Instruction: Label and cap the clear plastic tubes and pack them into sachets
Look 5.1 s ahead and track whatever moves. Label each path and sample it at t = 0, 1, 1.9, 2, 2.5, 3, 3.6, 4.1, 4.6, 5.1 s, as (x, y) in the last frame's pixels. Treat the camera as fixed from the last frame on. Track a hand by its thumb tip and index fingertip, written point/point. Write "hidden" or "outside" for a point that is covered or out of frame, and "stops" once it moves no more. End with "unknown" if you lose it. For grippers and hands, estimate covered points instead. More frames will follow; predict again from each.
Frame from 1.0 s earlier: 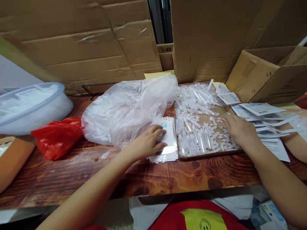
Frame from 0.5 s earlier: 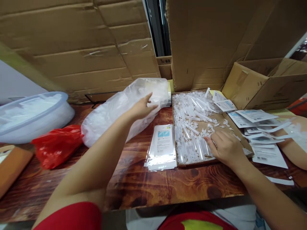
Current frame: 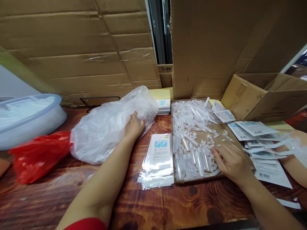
translucent white plastic bag: (113, 127) (108, 131) (109, 131) (108, 132) (110, 131) (110, 131) (111, 127) (114, 122) stops
left hand: (143, 120)/(135, 112) (143, 121)/(138, 113) (144, 120)/(138, 114) (143, 120)/(137, 114) (143, 120)/(137, 114) (144, 120)/(138, 114) (144, 118)/(136, 111) (150, 124)/(146, 111) (153, 130)/(155, 123) (157, 131)/(157, 129)
right hand: (213, 149)/(218, 159) (204, 98)/(209, 97) (214, 103)/(216, 97) (212, 105)/(214, 98) (220, 102)/(218, 93) (211, 102)/(214, 101) (215, 153)/(214, 148) (213, 164)/(212, 144) (217, 166)/(210, 146) (215, 167)/(209, 147)

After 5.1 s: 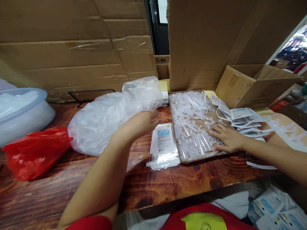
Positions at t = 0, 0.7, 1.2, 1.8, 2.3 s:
left hand: (160, 119)/(159, 119) (217, 141)/(218, 131) (226, 150)/(235, 139) (234, 148)/(238, 144) (234, 141)/(234, 140)
right hand: (212, 148)/(206, 133) (232, 125)/(224, 124) unknown

